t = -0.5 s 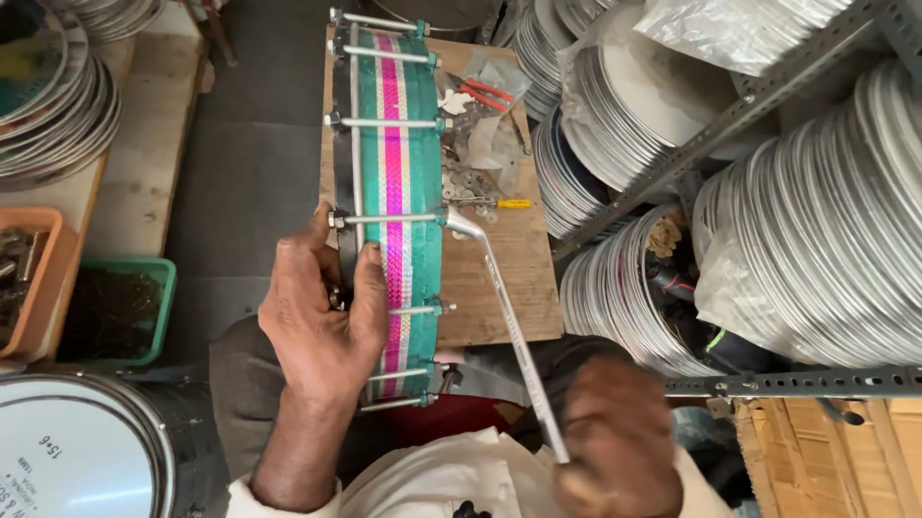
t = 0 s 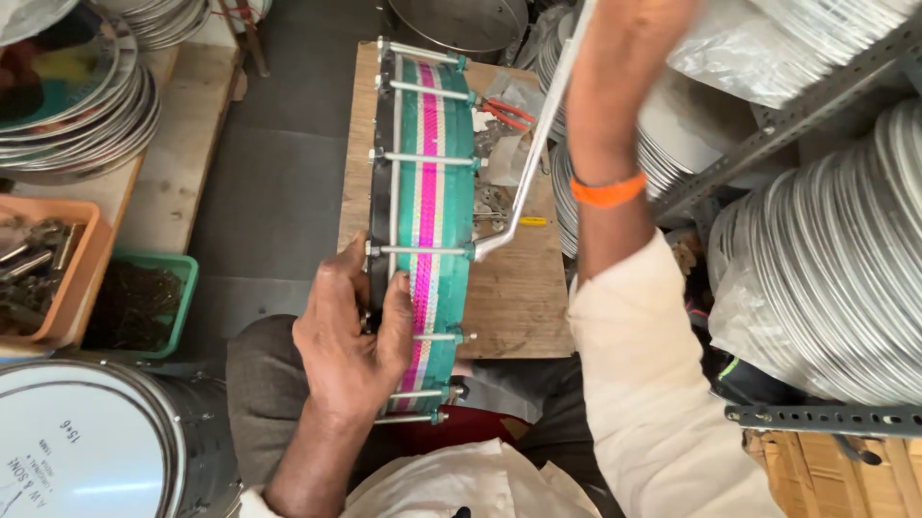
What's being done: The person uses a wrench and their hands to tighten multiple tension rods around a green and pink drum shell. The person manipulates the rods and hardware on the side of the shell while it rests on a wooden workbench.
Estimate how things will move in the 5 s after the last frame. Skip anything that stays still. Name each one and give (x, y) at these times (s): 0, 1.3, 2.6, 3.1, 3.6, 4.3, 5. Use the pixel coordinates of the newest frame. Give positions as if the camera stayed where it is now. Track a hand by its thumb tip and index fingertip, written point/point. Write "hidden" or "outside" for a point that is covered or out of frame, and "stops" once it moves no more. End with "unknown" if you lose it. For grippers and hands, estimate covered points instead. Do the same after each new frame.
green and pink drum shell: (424, 230) (424, 232) (445, 236) (413, 248) (411, 201) (428, 204) (414, 197)
silver offset ring wrench: hidden (588, 146) (539, 276) (502, 125) (495, 121) (564, 235) (577, 202)
left hand: (398, 277)/(363, 240) (398, 279)/(366, 243) (418, 290)/(384, 246) (376, 350)/(343, 319) (376, 321)/(345, 289) (396, 249)/(362, 211) (385, 262)/(348, 224)

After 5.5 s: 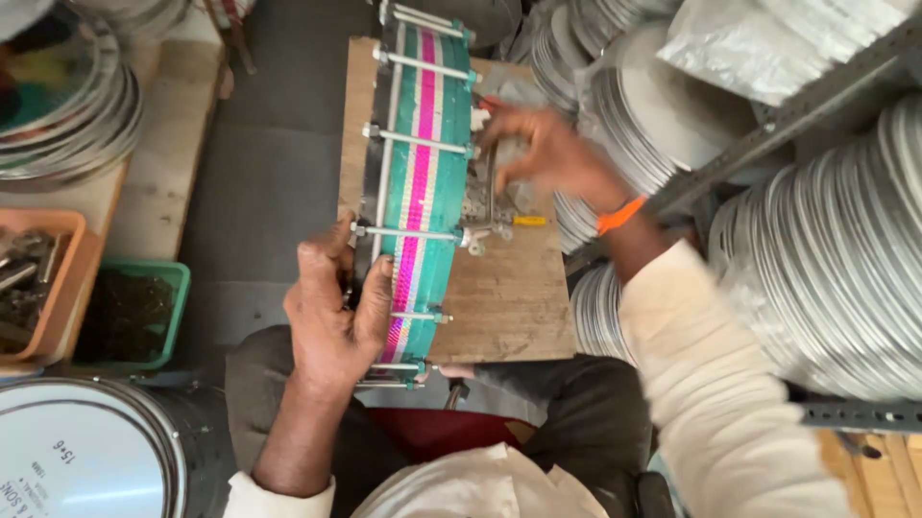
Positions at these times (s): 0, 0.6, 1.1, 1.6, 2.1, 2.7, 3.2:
green and pink drum shell: (418, 199) (399, 174) (401, 187) (392, 177) (396, 186) (407, 183) (401, 175)
silver offset ring wrench: (491, 180) (499, 296) (533, 82) (459, 269) (577, 140) (462, 217) (534, 281)
left hand: (384, 258)/(349, 222) (374, 210)/(340, 172) (378, 235)/(341, 198) (369, 216)/(333, 182) (371, 215)/(336, 179) (375, 215)/(343, 178) (372, 204)/(342, 164)
right hand: (495, 188)/(482, 155) (506, 389)/(495, 347) outside (462, 313)/(457, 322) (643, 108)/(643, 107) (459, 223)/(451, 243) (548, 363)/(595, 334)

